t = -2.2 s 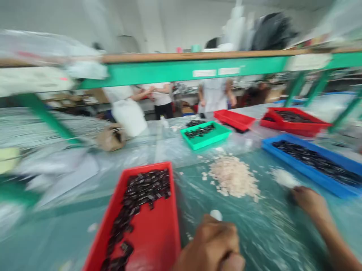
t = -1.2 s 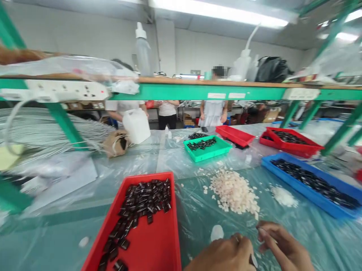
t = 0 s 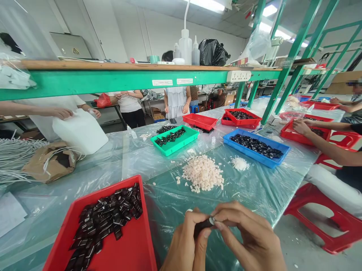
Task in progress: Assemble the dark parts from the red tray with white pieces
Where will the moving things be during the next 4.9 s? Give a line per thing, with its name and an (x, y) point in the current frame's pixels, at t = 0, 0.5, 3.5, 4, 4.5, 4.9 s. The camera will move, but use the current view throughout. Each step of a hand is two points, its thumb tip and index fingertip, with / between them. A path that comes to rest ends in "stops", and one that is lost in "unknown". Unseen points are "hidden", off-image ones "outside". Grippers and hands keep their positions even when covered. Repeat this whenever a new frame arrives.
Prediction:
small dark plastic part: (203, 225) (197, 224) hidden hidden (247, 247) (248, 216)
small white piece: (212, 221) (204, 217) hidden hidden hidden hidden
right hand: (218, 223)/(214, 223) (212, 225)/(206, 223) unknown

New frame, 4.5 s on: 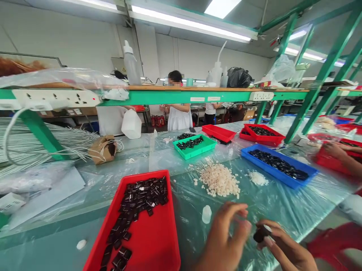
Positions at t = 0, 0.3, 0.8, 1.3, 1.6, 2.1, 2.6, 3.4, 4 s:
small dark plastic part: (261, 234) (264, 215) (253, 213) hidden hidden hidden hidden hidden hidden
small translucent glue bottle: (206, 215) (206, 215) (206, 215) (206, 215) (206, 215) (206, 215) (206, 215) (206, 215) (200, 177)
left hand: (249, 221)/(251, 210) (183, 185)/(197, 221) (196, 188)/(197, 173) (233, 217)/(229, 185) (224, 208)/(233, 204) (196, 185)/(210, 197) (197, 196)/(203, 204) (160, 212)/(161, 207) (179, 183)/(180, 177)
right hand: (261, 237)/(260, 236) (266, 212)/(263, 218) (256, 215)/(256, 219) (230, 217)/(231, 217) (268, 162)/(268, 164) (228, 192)/(228, 190) (225, 190)/(227, 188) (217, 221)/(213, 213) (201, 180)/(198, 170)

